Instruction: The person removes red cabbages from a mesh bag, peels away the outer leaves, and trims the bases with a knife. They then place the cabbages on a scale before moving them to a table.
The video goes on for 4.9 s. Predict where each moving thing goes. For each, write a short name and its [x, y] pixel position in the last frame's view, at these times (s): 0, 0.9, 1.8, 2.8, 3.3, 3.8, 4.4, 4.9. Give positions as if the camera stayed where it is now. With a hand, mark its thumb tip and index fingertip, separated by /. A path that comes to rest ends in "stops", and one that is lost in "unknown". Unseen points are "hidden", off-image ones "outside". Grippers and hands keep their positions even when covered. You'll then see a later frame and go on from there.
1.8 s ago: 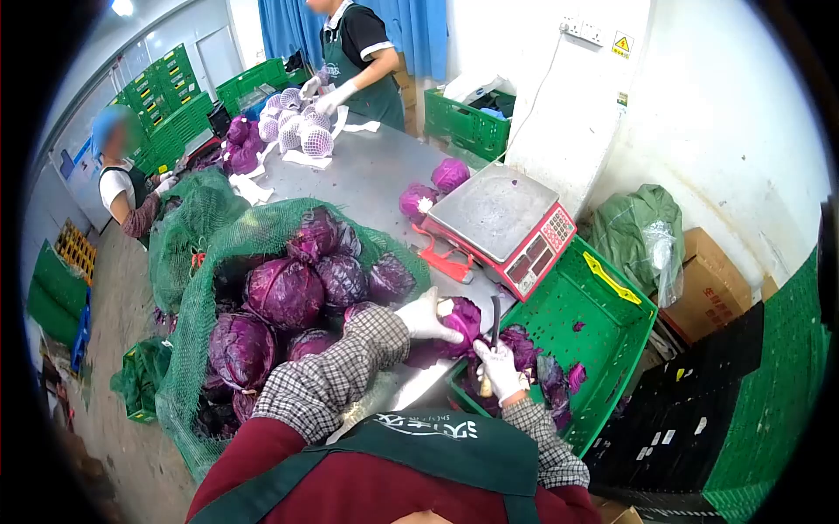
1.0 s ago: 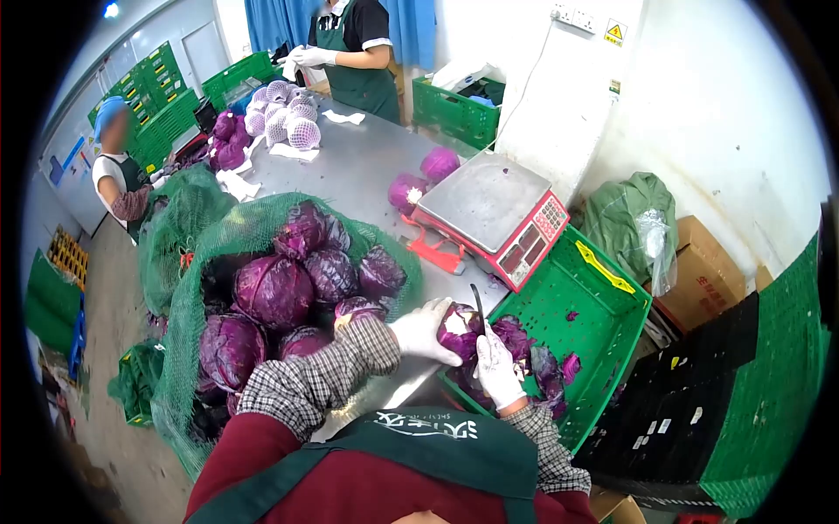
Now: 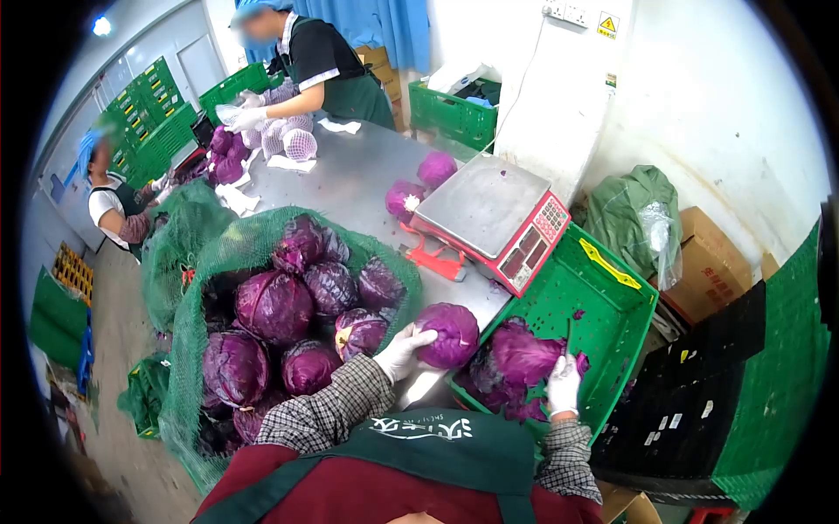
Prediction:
red cabbage: [446, 335] [448, 337] [456, 337] [448, 337] [439, 335] [419, 338] [451, 326] [433, 335]
curved knife: [568, 346] [535, 350] [578, 297] [540, 317] [514, 334] [505, 336] [489, 341] [507, 340]
left hand: [437, 337]/[443, 321] [449, 346]/[438, 314] [459, 347]/[452, 311] [451, 339]/[439, 314] [355, 330]/[440, 322] [423, 358]/[409, 312] [444, 348]/[448, 308] [439, 347]/[436, 299]
right hand: [558, 358]/[567, 351] [535, 350]/[535, 349] [559, 316]/[560, 310] [511, 334]/[515, 328] [466, 376]/[490, 324] [485, 371]/[492, 346] [475, 363]/[469, 359] [495, 364]/[496, 351]

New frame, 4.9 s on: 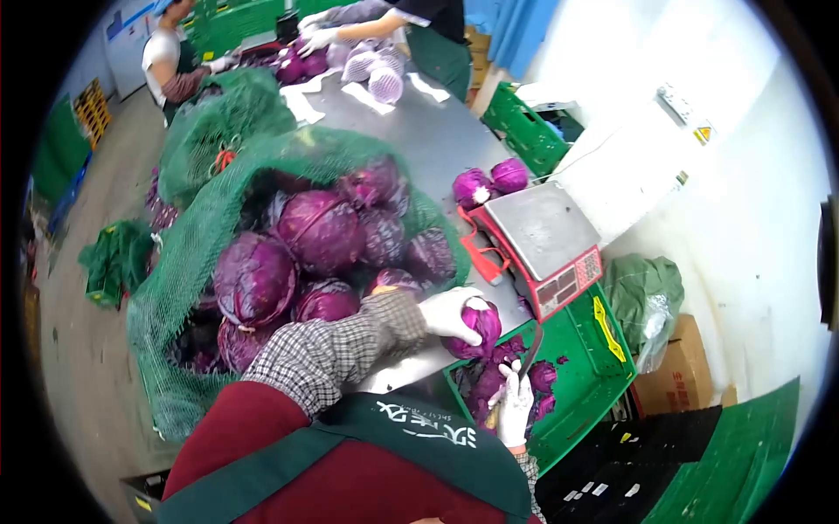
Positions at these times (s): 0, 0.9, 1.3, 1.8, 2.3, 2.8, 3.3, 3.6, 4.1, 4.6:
red cabbage: [472, 327] [490, 343] [473, 343] [479, 339] [477, 348] [462, 350] [458, 346] [481, 346] [488, 330] [487, 294]
curved knife: [530, 358] [523, 381] [496, 339] [496, 336] [517, 341] [535, 347] [535, 379] [533, 363] [547, 340] [529, 366]
left hand: [476, 341]/[486, 295] [483, 367]/[506, 301] [472, 373]/[485, 315] [478, 368]/[486, 311] [461, 379]/[480, 327] [465, 374]/[460, 315] [464, 362]/[460, 314] [478, 331]/[486, 324] [481, 303]/[492, 302] [475, 270]/[493, 278]
right hand: [513, 376]/[514, 363] [515, 399]/[508, 386] [483, 371]/[497, 351] [491, 356]/[499, 344] [506, 365]/[512, 352] [519, 372]/[526, 363] [522, 382]/[531, 373] [512, 375]/[522, 353] [523, 363]/[529, 351] [512, 386]/[516, 380]

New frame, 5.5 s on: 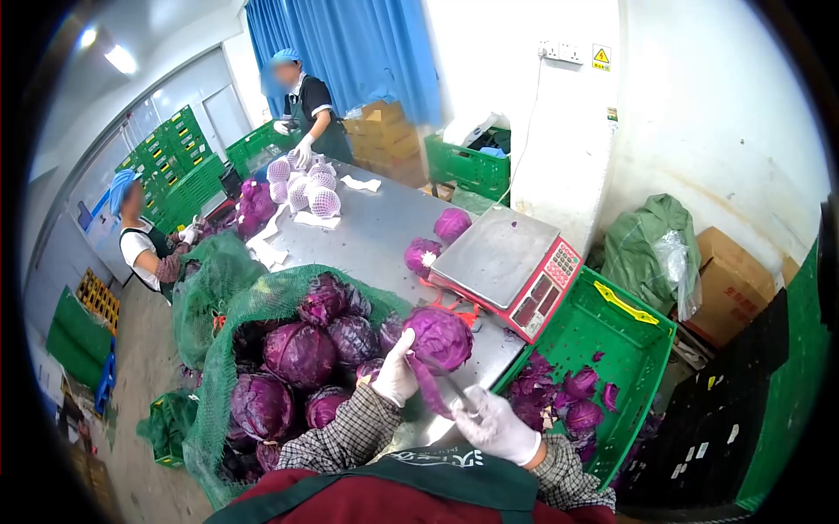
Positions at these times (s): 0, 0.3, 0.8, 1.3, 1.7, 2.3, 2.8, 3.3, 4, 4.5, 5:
red cabbage: [437, 341] [415, 332] [443, 341] [472, 254] [475, 250] [473, 248] [465, 241] [355, 258] [311, 235] [287, 221] [287, 221]
red cabbage: [371, 373] [371, 373] [371, 373] [371, 373] [371, 373] [371, 373] [371, 373] [371, 373] [371, 373] [367, 385] [397, 391]
curved knife: [459, 394] [538, 366] [503, 341] [562, 388] [504, 399] [497, 395] [481, 360] [473, 353] [467, 347] [370, 336] [440, 367]
left hand: [409, 328]/[432, 320] [396, 318]/[434, 313] [432, 339]/[468, 330] [463, 245]/[454, 240] [456, 227]/[443, 226] [458, 231]/[444, 213] [466, 234]/[447, 216] [338, 241]/[354, 261] [258, 243]/[260, 228] [383, 426]/[357, 399] [389, 423]/[368, 372]
right hand: [454, 415]/[457, 407] [527, 395]/[533, 381] [486, 370]/[483, 352] [547, 408]/[555, 391] [485, 422]/[485, 408] [484, 420]/[481, 414] [469, 387]/[468, 377] [463, 376]/[465, 366] [453, 366]/[456, 350] [378, 367]/[372, 356] [435, 391]/[428, 384]

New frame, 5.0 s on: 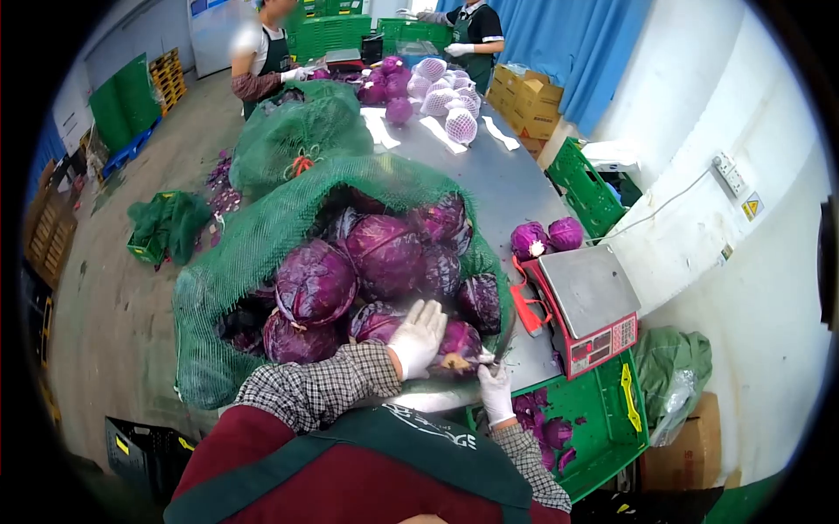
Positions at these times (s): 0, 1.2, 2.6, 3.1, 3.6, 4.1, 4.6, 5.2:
red cabbage: [454, 348] [500, 373] [475, 379] [473, 381] [479, 384] [493, 383] [499, 385] [505, 376]
curved knife: [501, 351] [512, 405] [503, 382] [519, 372] [564, 410] [522, 398] [534, 396] [532, 390]
left hand: [426, 374]/[443, 316] [503, 404]/[515, 346] [469, 411]/[494, 349] [465, 412]/[488, 357] [457, 406]/[482, 356] [489, 413]/[510, 360] [495, 422]/[511, 356] [494, 411]/[506, 342]
right hand: [481, 369]/[479, 358] [501, 425]/[510, 417] [490, 405]/[496, 394] [507, 389]/[512, 381] [552, 422]/[550, 416] [512, 404]/[534, 388] [518, 409]/[530, 401] [515, 407]/[530, 395]

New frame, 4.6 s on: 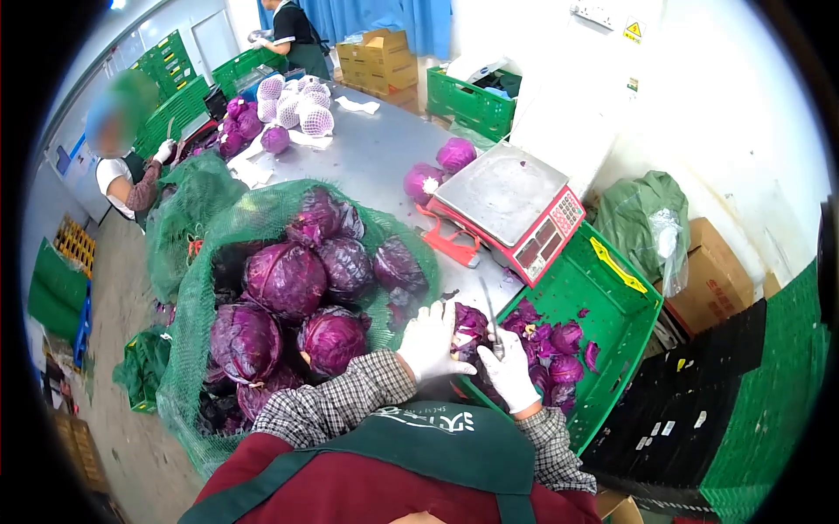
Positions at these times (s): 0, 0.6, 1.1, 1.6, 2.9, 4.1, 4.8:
red cabbage: [460, 333] [462, 321] [469, 318] [428, 333] [417, 350] [425, 347] [458, 329]
curved knife: [493, 326] [491, 320] [489, 304] [500, 303] [563, 338] [550, 339] [482, 320]
left hand: [470, 371]/[447, 302] [460, 363]/[435, 291] [475, 350]/[463, 287] [428, 358]/[414, 305] [420, 365]/[401, 320] [419, 330]/[415, 321] [464, 362]/[450, 289]
right hand: [486, 347]/[492, 333] [484, 346]/[494, 325] [494, 330]/[495, 311] [492, 341]/[498, 323] [552, 348]/[555, 342] [535, 355]/[541, 351] [475, 344]/[485, 318]

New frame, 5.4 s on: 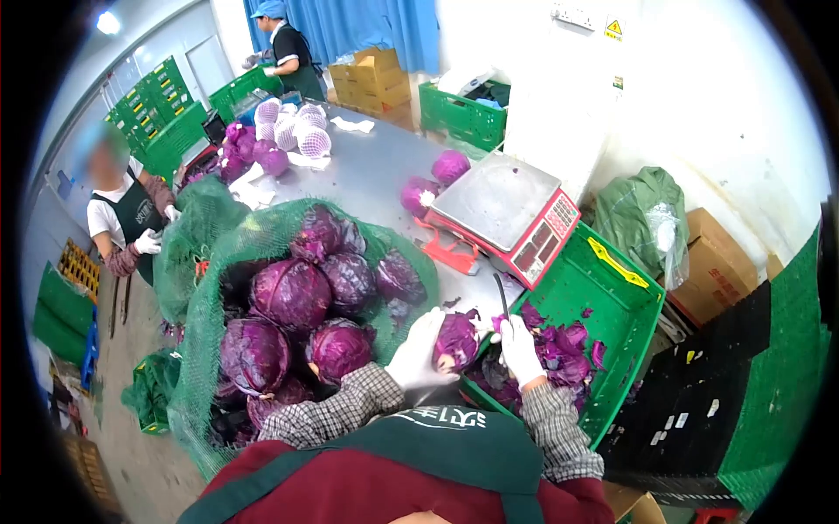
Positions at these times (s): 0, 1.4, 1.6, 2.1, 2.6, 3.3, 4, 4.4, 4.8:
red cabbage: [454, 342] [455, 335] [457, 337] [454, 337] [450, 344] [450, 349] [448, 356] [435, 356] [438, 360]
curved knife: [503, 307] [469, 322] [473, 329] [462, 320] [525, 307] [528, 307] [489, 319] [476, 334] [463, 348]
left hand: [452, 376]/[437, 310] [467, 366]/[439, 304] [463, 369]/[442, 301] [460, 370]/[442, 305] [447, 376]/[428, 315] [444, 382]/[427, 320] [437, 386]/[436, 336] [429, 393]/[421, 336] [446, 376]/[429, 325]
right hand: [502, 324]/[500, 319] [468, 341]/[473, 317] [471, 333]/[471, 321] [461, 345]/[467, 318] [512, 330]/[517, 317] [516, 334]/[523, 313] [511, 329]/[512, 324] [469, 360]/[474, 339] [460, 362]/[461, 343]

